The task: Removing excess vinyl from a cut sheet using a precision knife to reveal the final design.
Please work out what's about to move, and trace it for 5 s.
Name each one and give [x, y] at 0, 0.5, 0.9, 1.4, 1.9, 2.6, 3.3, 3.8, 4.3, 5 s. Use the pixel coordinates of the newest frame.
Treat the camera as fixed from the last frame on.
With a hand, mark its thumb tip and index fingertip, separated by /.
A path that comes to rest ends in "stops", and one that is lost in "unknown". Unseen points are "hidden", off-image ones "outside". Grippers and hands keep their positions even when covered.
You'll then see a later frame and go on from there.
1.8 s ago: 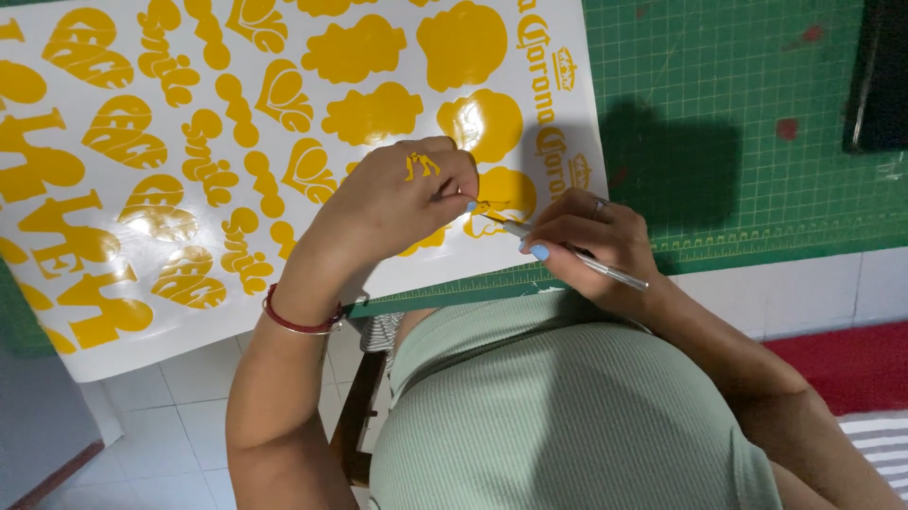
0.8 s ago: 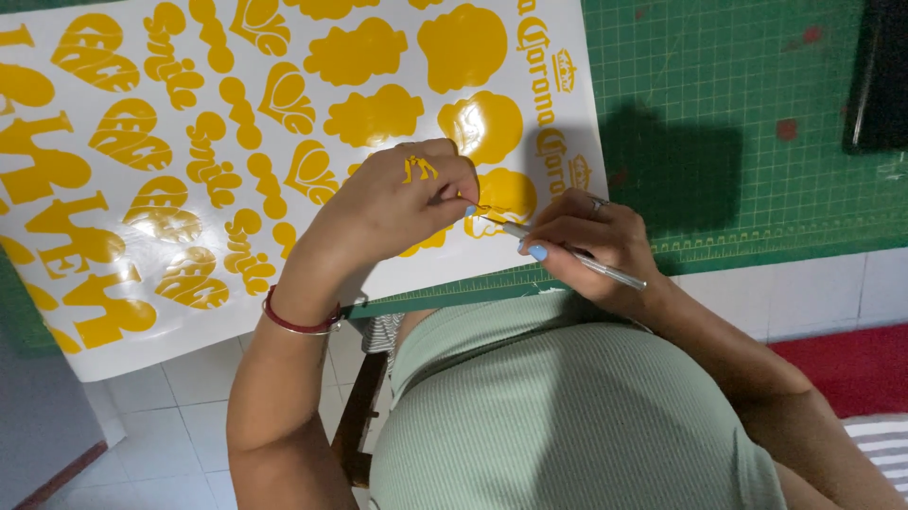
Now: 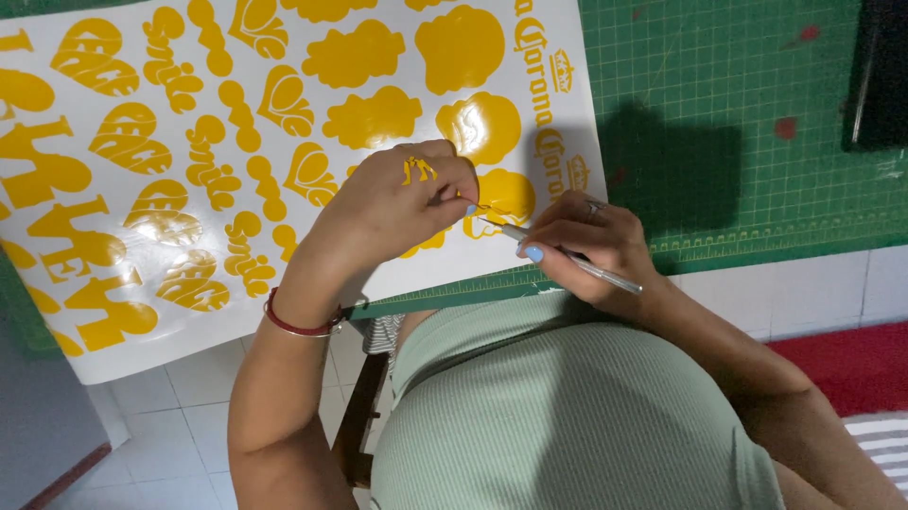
silver precision knife: [563, 254] [563, 256] [570, 250] [571, 247] [589, 252] [589, 244] [586, 243] [606, 252] [597, 249] [596, 250]
yellow vinyl scrap: [501, 198] [500, 198] [501, 198] [504, 197] [503, 194] [504, 192] [509, 189] [515, 189] [519, 188] [509, 178]
left hand: [461, 200]/[459, 206] [462, 203]/[452, 209] [459, 204]/[457, 211] [468, 214]/[467, 207] [472, 198]/[467, 203] [470, 198]/[467, 203] [484, 203]/[484, 195] [498, 189]/[494, 196] [503, 189]/[503, 196] [498, 180]/[493, 189]
right hand: [528, 243]/[533, 257] [529, 244]/[534, 259] [530, 235]/[532, 249] [529, 236]/[531, 245] [554, 233]/[556, 254] [563, 220]/[559, 247] [563, 221]/[558, 248] [579, 226]/[568, 254] [564, 219]/[568, 253] [565, 220]/[568, 252]

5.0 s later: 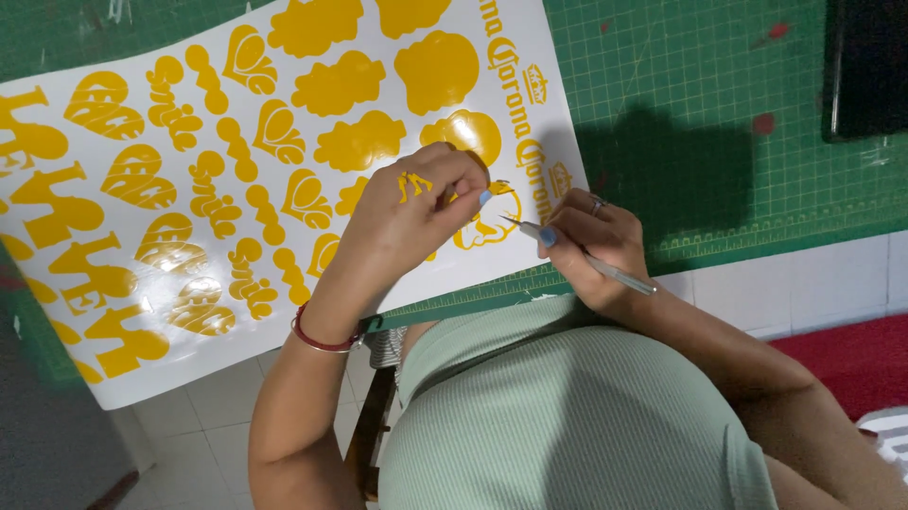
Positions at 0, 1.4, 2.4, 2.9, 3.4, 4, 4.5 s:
silver precision knife: [579, 255] [579, 256] [579, 255] [579, 255] [580, 257] [610, 233] [622, 235]
yellow vinyl scrap: [491, 190] [452, 205] [433, 213] [415, 186] [402, 181] [529, 261] [527, 224]
left hand: [480, 193]/[476, 201] [428, 210]/[431, 215] [410, 216]/[418, 221] [387, 191]/[393, 196] [376, 189]/[385, 187] [504, 257]/[513, 249] [515, 233]/[512, 168]
right hand: [545, 228]/[553, 258] [543, 229]/[551, 258] [541, 228]/[550, 256] [539, 230]/[550, 259] [544, 234]/[545, 258] [545, 277]/[553, 200] [548, 201]/[553, 228]

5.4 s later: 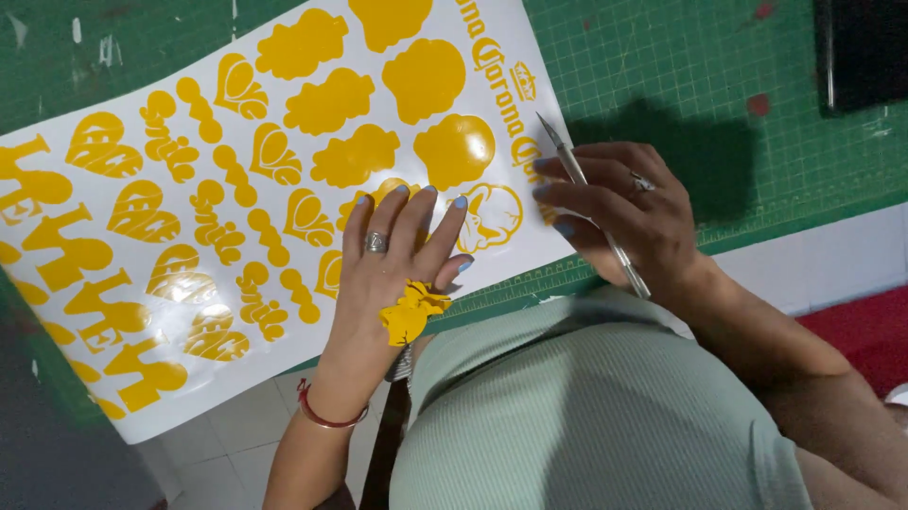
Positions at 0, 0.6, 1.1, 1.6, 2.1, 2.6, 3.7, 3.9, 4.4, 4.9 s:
silver precision knife: [594, 207] [623, 188] [583, 194] [574, 192] [572, 190] [572, 190] [568, 193] [568, 188] [582, 188] [580, 187]
yellow vinyl scrap: [411, 312] [409, 312] [419, 287] [426, 276] [417, 271] [418, 269] [423, 257] [425, 250] [435, 218] [403, 199]
yellow vinyl scrap: [454, 150] [454, 150] [454, 150] [454, 150] [454, 150] [454, 150] [454, 150] [454, 150] [454, 150] [471, 144]
left hand: [465, 255]/[457, 206] [465, 252]/[458, 213] [462, 215]/[465, 174] [460, 209]/[464, 169] [457, 201]/[464, 166] [457, 200]/[464, 165] [456, 203]/[470, 163] [467, 198]/[470, 162] [475, 163]/[474, 159] [469, 157]/[473, 158]
right hand: [561, 216]/[546, 195] [609, 201]/[564, 143] [546, 174]/[547, 175] [538, 179]/[539, 171] [533, 173]/[541, 170] [536, 175]/[541, 172] [529, 182]/[528, 178] [532, 177]/[530, 175] [541, 172]/[544, 174] [538, 163]/[542, 169]

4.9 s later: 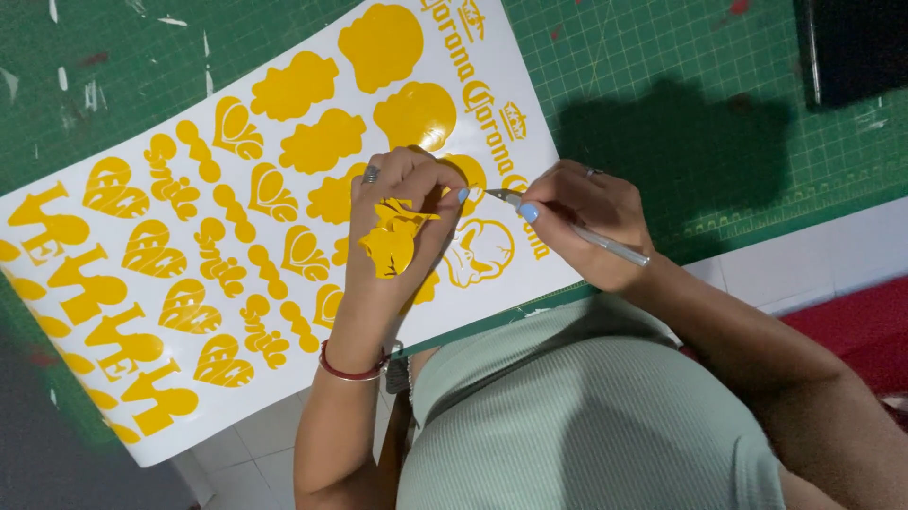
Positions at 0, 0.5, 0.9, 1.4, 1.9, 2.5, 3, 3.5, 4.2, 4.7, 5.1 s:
silver precision knife: [567, 227] [564, 226] [566, 227] [544, 223] [542, 224] [552, 231] [544, 243] [565, 229] [551, 220] stops
left hand: [458, 194]/[462, 196] [448, 193]/[452, 194] [443, 199]/[446, 197] [444, 198]/[446, 198] [452, 198]/[452, 184] [451, 196]/[452, 193] [451, 197]/[455, 193] [449, 198]/[455, 193] [452, 194]/[458, 160] [450, 196]/[468, 166] [449, 199]/[472, 166]
right hand: [526, 202]/[529, 209] [525, 204]/[528, 209] [527, 204]/[527, 211] [523, 215]/[510, 216] [523, 218]/[506, 213] [530, 216]/[516, 218] [519, 235]/[514, 228] [548, 211]/[531, 212] [530, 200]/[517, 206] stops

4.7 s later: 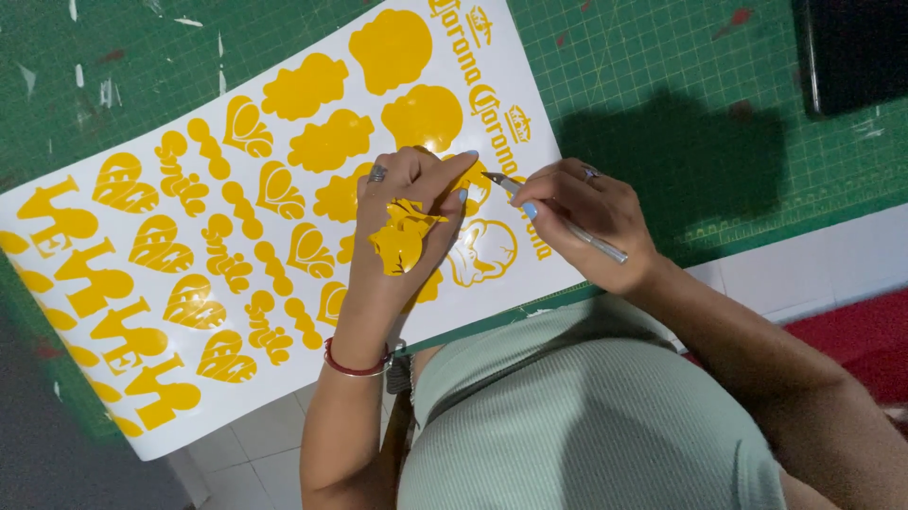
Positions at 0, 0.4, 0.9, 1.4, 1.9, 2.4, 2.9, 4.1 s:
yellow vinyl scrap: [403, 237] [406, 234] [406, 234] [407, 236] [404, 241] [398, 241] [394, 232] [365, 239]
yellow vinyl scrap: [471, 181] [471, 181] [471, 182] [472, 183] [464, 183] [463, 184] [459, 185] [448, 189]
left hand: [455, 196]/[472, 167] [454, 198]/[477, 166] [457, 195]/[477, 167] [456, 199]/[481, 176] [459, 195]/[475, 174] [459, 196]/[469, 170] [463, 191]/[465, 171] [431, 195]/[433, 177]

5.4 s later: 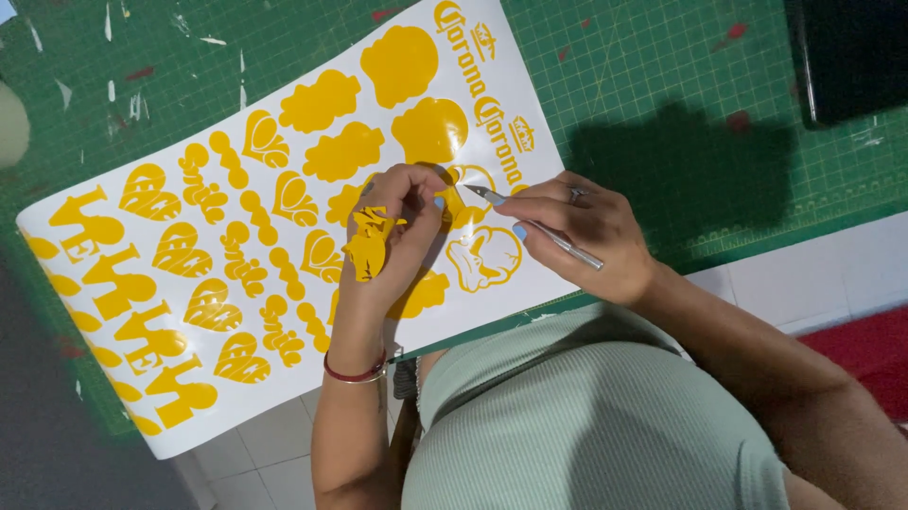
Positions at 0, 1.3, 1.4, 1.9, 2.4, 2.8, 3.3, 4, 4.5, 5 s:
yellow vinyl scrap: [370, 244] [342, 256] [337, 251] [327, 239] [322, 238] [313, 251] [304, 256] [289, 258] [279, 271] [286, 339]
yellow vinyl scrap: [453, 198] [429, 197] [427, 195] [420, 193] [417, 194] [409, 200] [401, 202] [390, 202] [377, 199] [383, 238]
left hand: [430, 204]/[437, 189] [387, 199]/[406, 172] [383, 199]/[404, 170] [372, 187]/[399, 164] [370, 183]/[401, 168] [361, 188]/[392, 178] [354, 189]/[382, 181] [342, 190]/[369, 181] [335, 196]/[362, 189] [347, 251]/[378, 244]

